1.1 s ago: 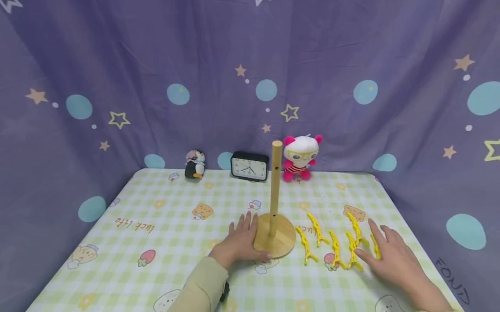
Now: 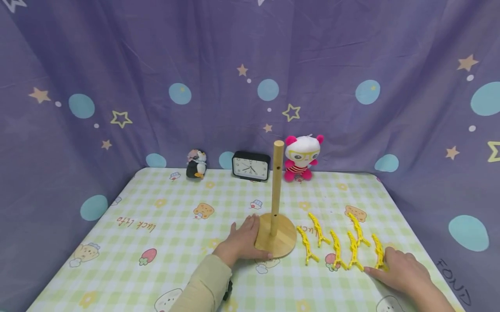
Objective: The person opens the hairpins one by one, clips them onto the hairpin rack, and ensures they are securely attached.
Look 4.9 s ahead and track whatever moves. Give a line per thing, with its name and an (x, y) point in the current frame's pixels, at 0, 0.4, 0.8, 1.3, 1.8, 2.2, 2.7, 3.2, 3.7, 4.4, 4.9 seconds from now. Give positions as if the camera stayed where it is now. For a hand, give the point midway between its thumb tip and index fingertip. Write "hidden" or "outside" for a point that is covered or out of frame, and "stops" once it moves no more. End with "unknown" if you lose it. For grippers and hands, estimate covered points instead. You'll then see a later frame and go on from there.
yellow hairpin: (379, 250) (379, 250) (380, 248) (383, 229) (348, 215) (319, 213) (296, 218) (278, 222) (277, 224) stops
right hand: (369, 269) (369, 269) (371, 266) (382, 238) (350, 220) (322, 218) (298, 221) (283, 224) (280, 226) (301, 228) (341, 231)

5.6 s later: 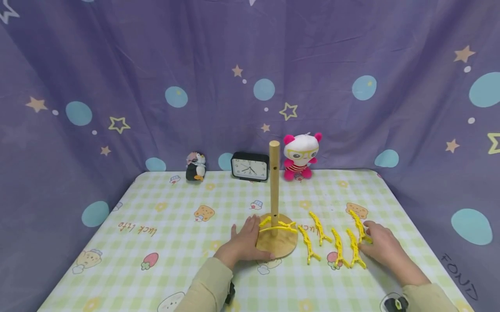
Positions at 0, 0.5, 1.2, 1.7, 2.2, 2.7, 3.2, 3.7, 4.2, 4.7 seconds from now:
yellow hairpin: (358, 225) (359, 225) (360, 225) (352, 212) (326, 209) (299, 216) (280, 219) (277, 221) stops
right hand: (357, 235) (353, 239) (356, 236) (348, 222) (327, 216) (303, 218) (285, 222) (280, 223) (289, 223) (317, 230)

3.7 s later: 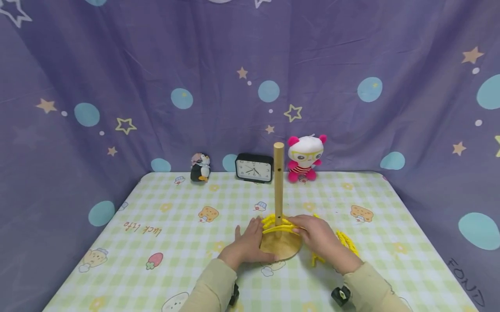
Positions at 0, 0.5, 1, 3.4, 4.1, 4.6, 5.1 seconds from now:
yellow hairpin: (350, 244) hidden hidden (356, 238) (319, 218) (288, 219) (282, 220)
right hand: (284, 225) (293, 225) (322, 232) (354, 250) (325, 222) (297, 217) (285, 221)

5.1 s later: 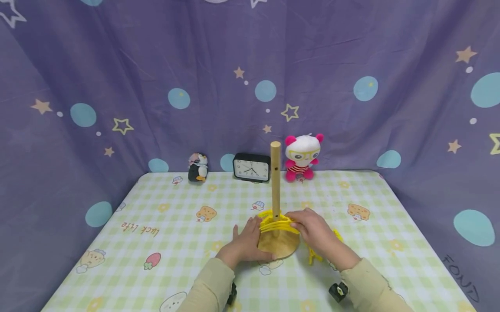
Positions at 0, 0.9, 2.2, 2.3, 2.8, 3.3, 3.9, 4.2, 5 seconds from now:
yellow hairpin: (338, 236) (338, 236) (340, 243) (341, 239) (334, 219) (308, 214) (282, 213) (280, 213) (280, 217)
right hand: (282, 220) (313, 228) (334, 257) (336, 253) (335, 229) (313, 219) (287, 215) stops

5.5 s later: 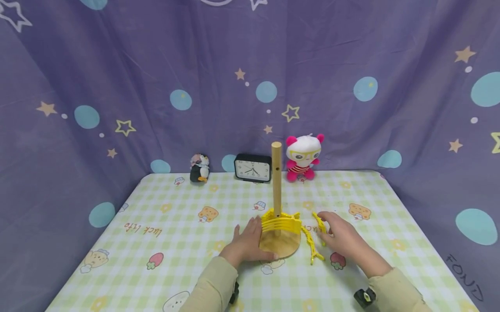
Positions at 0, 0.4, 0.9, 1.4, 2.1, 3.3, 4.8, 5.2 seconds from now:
yellow hairpin: (321, 225) (321, 225) (321, 226) (321, 225) (325, 221) (297, 209) (281, 214) (281, 214)
right hand: (312, 224) (315, 233) (315, 239) (317, 240) (321, 232) (304, 210) (300, 217) (306, 228)

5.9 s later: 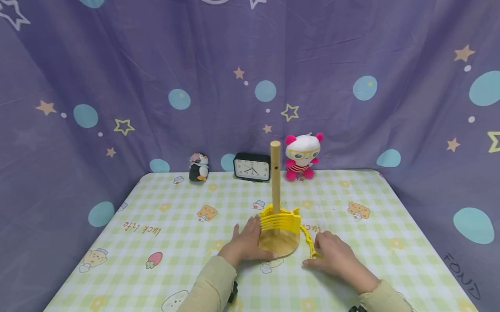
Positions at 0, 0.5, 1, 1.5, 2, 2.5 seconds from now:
yellow hairpin: (309, 242) (310, 241) (315, 233) (319, 211) (293, 205) (279, 209)
right hand: (305, 257) (305, 259) (312, 245) (324, 215) (299, 207) (284, 209)

